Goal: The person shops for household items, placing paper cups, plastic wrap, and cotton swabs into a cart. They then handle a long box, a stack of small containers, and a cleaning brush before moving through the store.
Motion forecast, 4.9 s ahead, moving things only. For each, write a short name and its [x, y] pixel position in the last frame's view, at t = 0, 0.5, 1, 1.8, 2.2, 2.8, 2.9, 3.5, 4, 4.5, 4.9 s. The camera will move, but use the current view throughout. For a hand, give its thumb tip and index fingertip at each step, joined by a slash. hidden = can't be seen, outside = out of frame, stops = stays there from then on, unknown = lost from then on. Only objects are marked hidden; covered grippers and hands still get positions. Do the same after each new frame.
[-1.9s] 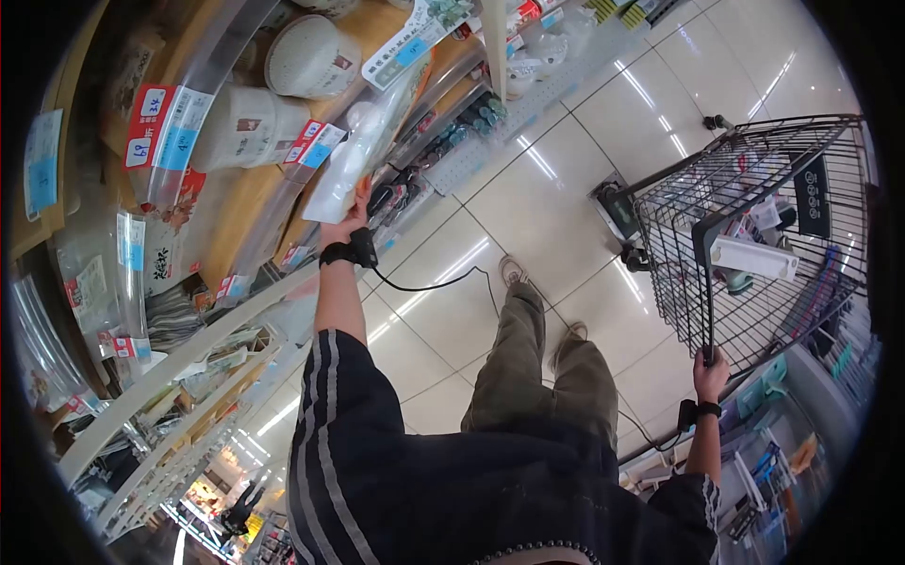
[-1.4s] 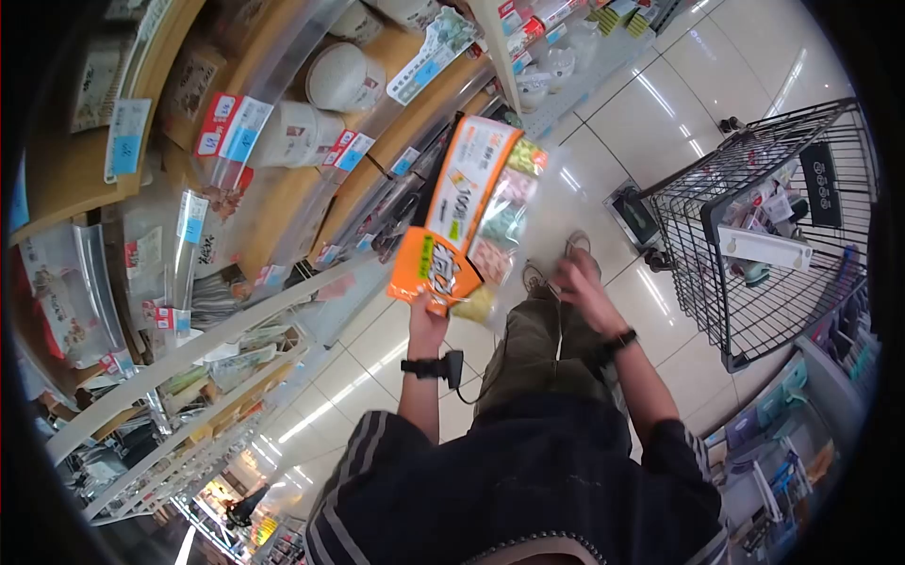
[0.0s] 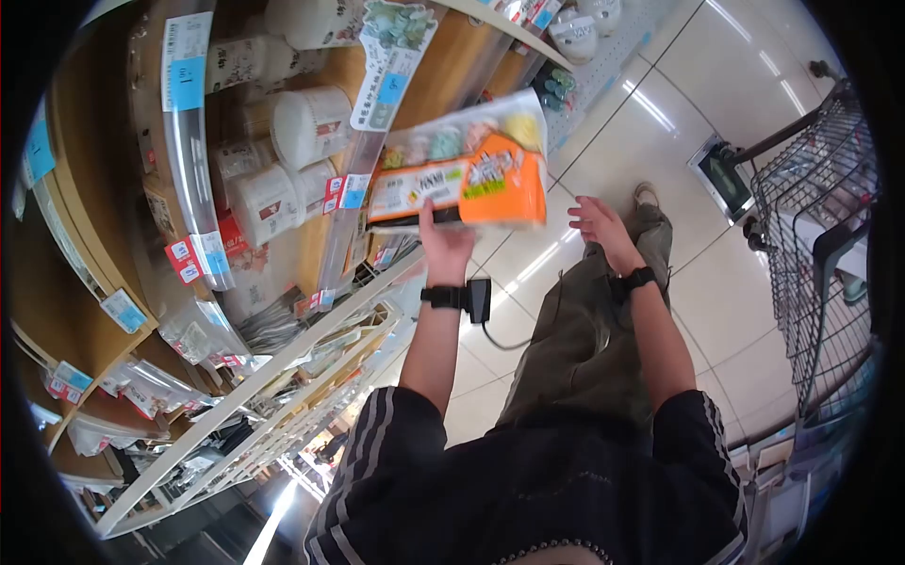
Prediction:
orange and clear pack of baking paper cups: [460, 167] [473, 172] [435, 119] [498, 153] [498, 170] [411, 124] [433, 104] [431, 81] [431, 74] [423, 98] [413, 104]
black wire shopping cart: [817, 240] [817, 240] [817, 240] [817, 240] [817, 240] [817, 240] [817, 240] [817, 240] [845, 243] hidden hidden
left hand: [430, 201]/[448, 193] [433, 194]/[433, 185] [425, 162]/[392, 137] [478, 219]/[435, 183] [475, 243]/[440, 233] [405, 184]/[401, 180] [395, 173]/[385, 167] [395, 141]/[386, 145] [410, 129]/[393, 126] [427, 144]/[393, 160] [629, 315]/[599, 280]
right hand: [584, 200]/[577, 201] [623, 217]/[610, 213] [567, 205]/[561, 205] [523, 182]/[533, 165] [532, 193]/[522, 152] [409, 153]/[389, 143] [435, 174]/[411, 153] [789, 418]/[809, 428] [811, 356]/[815, 365] [806, 350]/[806, 359] [712, 403]/[757, 388]

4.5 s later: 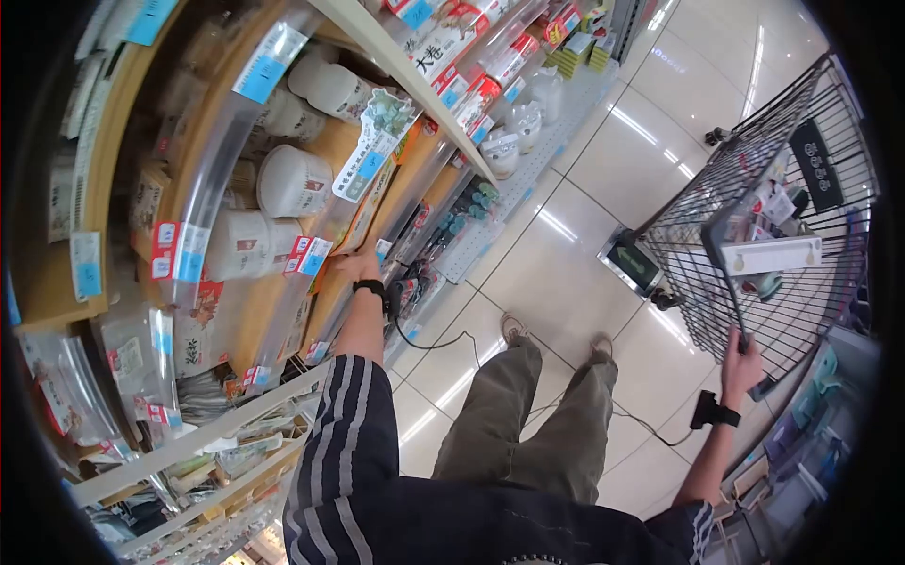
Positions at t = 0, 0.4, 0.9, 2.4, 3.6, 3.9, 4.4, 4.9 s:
black wire shopping cart: [771, 233] [790, 268] [750, 299] [781, 435] [834, 190] [832, 167] [817, 126] [808, 114]
red and white plastic wrap roll: hidden hidden hidden [696, 460] hidden hidden hidden outside
left hand: [373, 237]/[340, 250] [565, 352]/[533, 335] [585, 440]/[571, 414] [586, 509]/[536, 468] unknown
right hand: [734, 326]/[740, 337] [666, 392]/[702, 363] [772, 426]/[783, 385] [804, 438]/[781, 423] [799, 302]/[796, 309] [809, 269]/[807, 279] [814, 226]/[813, 236] [812, 199]/[811, 207]

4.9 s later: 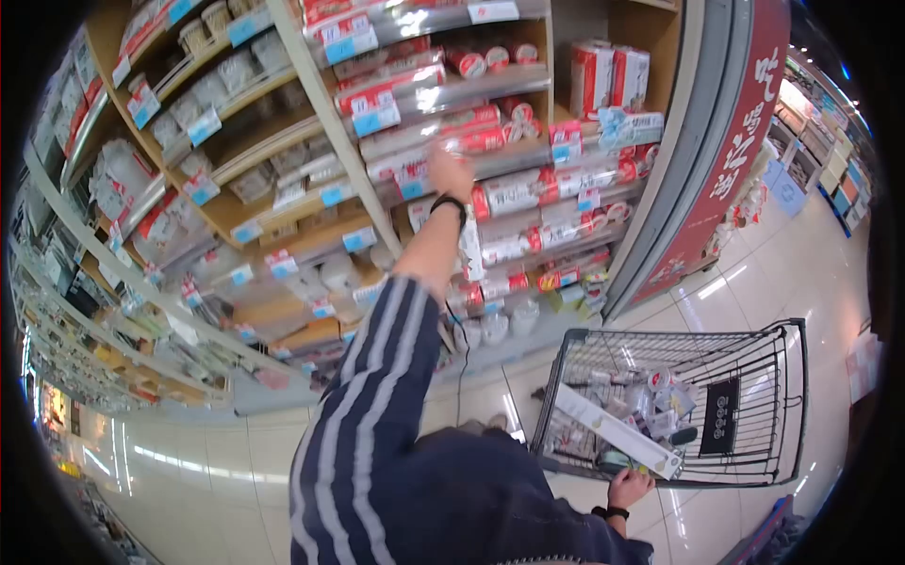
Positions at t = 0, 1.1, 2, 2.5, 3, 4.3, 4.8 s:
red and white plastic wrap roll: [471, 247] [523, 264] [430, 130] [440, 133] [445, 124] [439, 124] [431, 133]
left hand: [461, 155]/[434, 134] [505, 253]/[512, 245] [427, 117]/[438, 123] [432, 126]/[424, 127] [415, 142]/[406, 116] [410, 116]/[375, 118] [554, 392]/[544, 367]
right hand: [624, 465]/[623, 471] [601, 285]/[588, 288] [604, 389]/[593, 388] [585, 433]/[592, 435] [586, 434]/[587, 441] [597, 428]/[598, 435] [582, 442]/[580, 438]

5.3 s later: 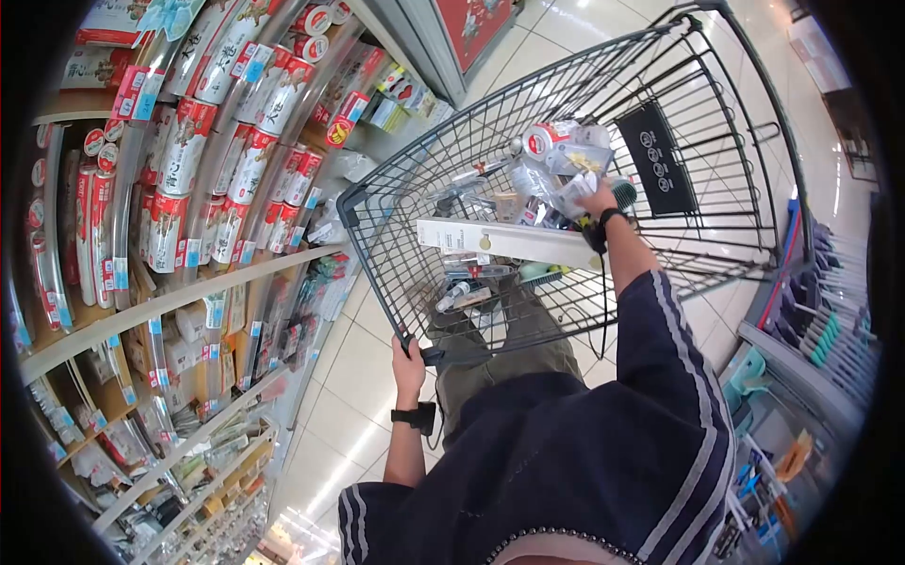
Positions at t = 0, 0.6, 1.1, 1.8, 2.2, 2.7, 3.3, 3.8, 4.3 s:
black wire shopping cart: [566, 198] [554, 211] [554, 211] [554, 211] [554, 211] [554, 211] [554, 211] [515, 253] [494, 281]
small white cotton swab packet: [577, 192] [469, 341] [448, 349] [437, 350] [418, 369] [350, 479] hidden hidden hidden
bunch of cotton swab packets: [580, 158] [580, 158] [580, 158] [573, 172] [497, 275] [369, 463] [363, 498] [338, 514] [319, 524]
left hand: [414, 340]/[403, 328] [441, 330]/[445, 311] [432, 347]/[432, 337] [419, 354]/[412, 337] [403, 379]/[397, 362] [366, 490]/[356, 473] [366, 521]/[356, 502] [345, 528]/[331, 512] [315, 538]/[307, 505]
right hand: [574, 202]/[594, 178] [507, 314]/[481, 305] [578, 203]/[601, 190] [585, 190]/[594, 172] [521, 278]/[504, 252] [372, 484]/[360, 463] [360, 515]/[352, 493] [371, 404]/[373, 366] [395, 400]/[434, 374]

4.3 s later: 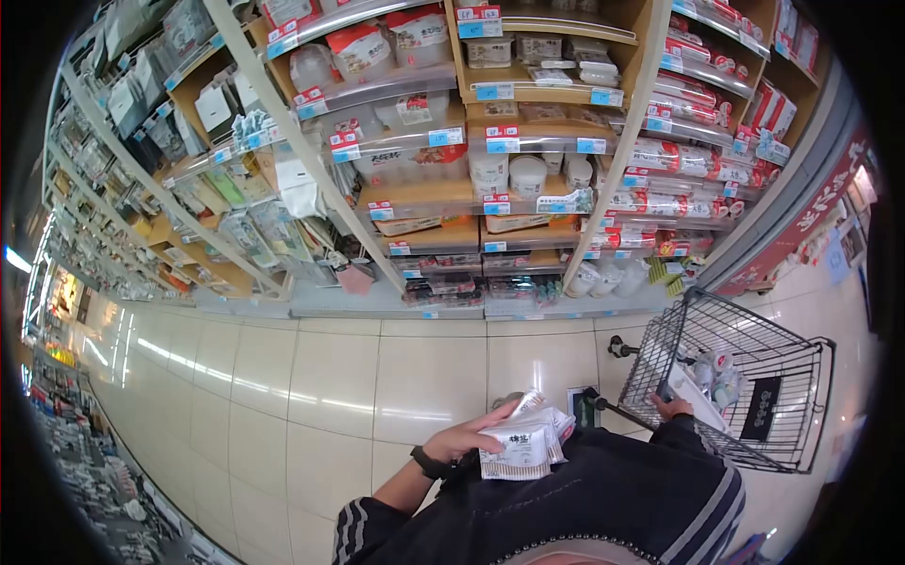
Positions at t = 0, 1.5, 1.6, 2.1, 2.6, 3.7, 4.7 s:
black wire shopping cart: [724, 384] [667, 354] stops
bunch of cotton swab packets: [523, 438] [576, 207] [571, 216] [556, 225] [551, 228] [521, 208] [502, 95]
left hand: [499, 450]/[519, 404] [559, 215]/[557, 161] [549, 225]/[551, 176] [525, 207]/[528, 203] [521, 200]/[513, 198] [515, 214]/[502, 169] [465, 113]/[432, 87]
right hand: [652, 397]/[675, 404] [575, 252]/[599, 228] [565, 227]/[579, 212] [565, 230]/[573, 219] [575, 239]/[568, 230] [523, 223]/[550, 188] [490, 113]/[504, 89]

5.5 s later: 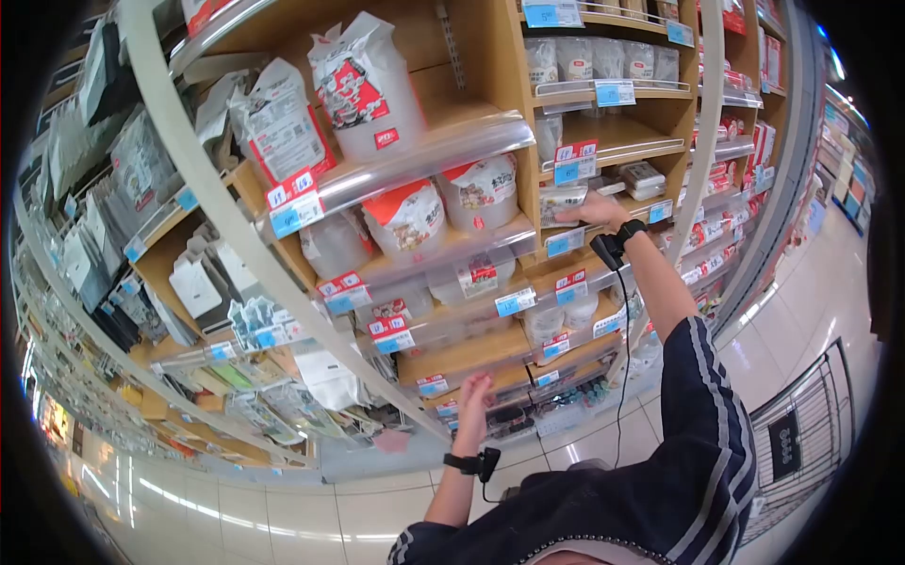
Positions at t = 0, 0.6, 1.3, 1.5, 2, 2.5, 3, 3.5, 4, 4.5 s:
black wire shopping cart: [792, 445] [792, 445] [768, 492] [766, 495] [734, 497] [717, 485] [709, 489] [724, 483] stops
gray and red pack of small dark items: hidden hidden hidden hidden hidden [701, 492] [721, 467] [706, 489] [580, 501] [453, 455]
left hand: [485, 380]/[486, 373] [559, 408]/[561, 405] [670, 537]/[662, 516] [663, 541]/[661, 520] [632, 553]/[626, 529] [638, 545]/[630, 525] [636, 534]/[623, 514] [697, 485]/[689, 467] [574, 502]/[577, 481] [454, 461]/[444, 460]
right hand: [561, 219]/[555, 194] [680, 323]/[688, 299] [694, 564]/[705, 553] outside [734, 471]/[737, 466] [696, 502]/[708, 486] [720, 473]/[726, 463] [726, 462]/[714, 465] [589, 500]/[597, 484] [602, 511]/[609, 495]

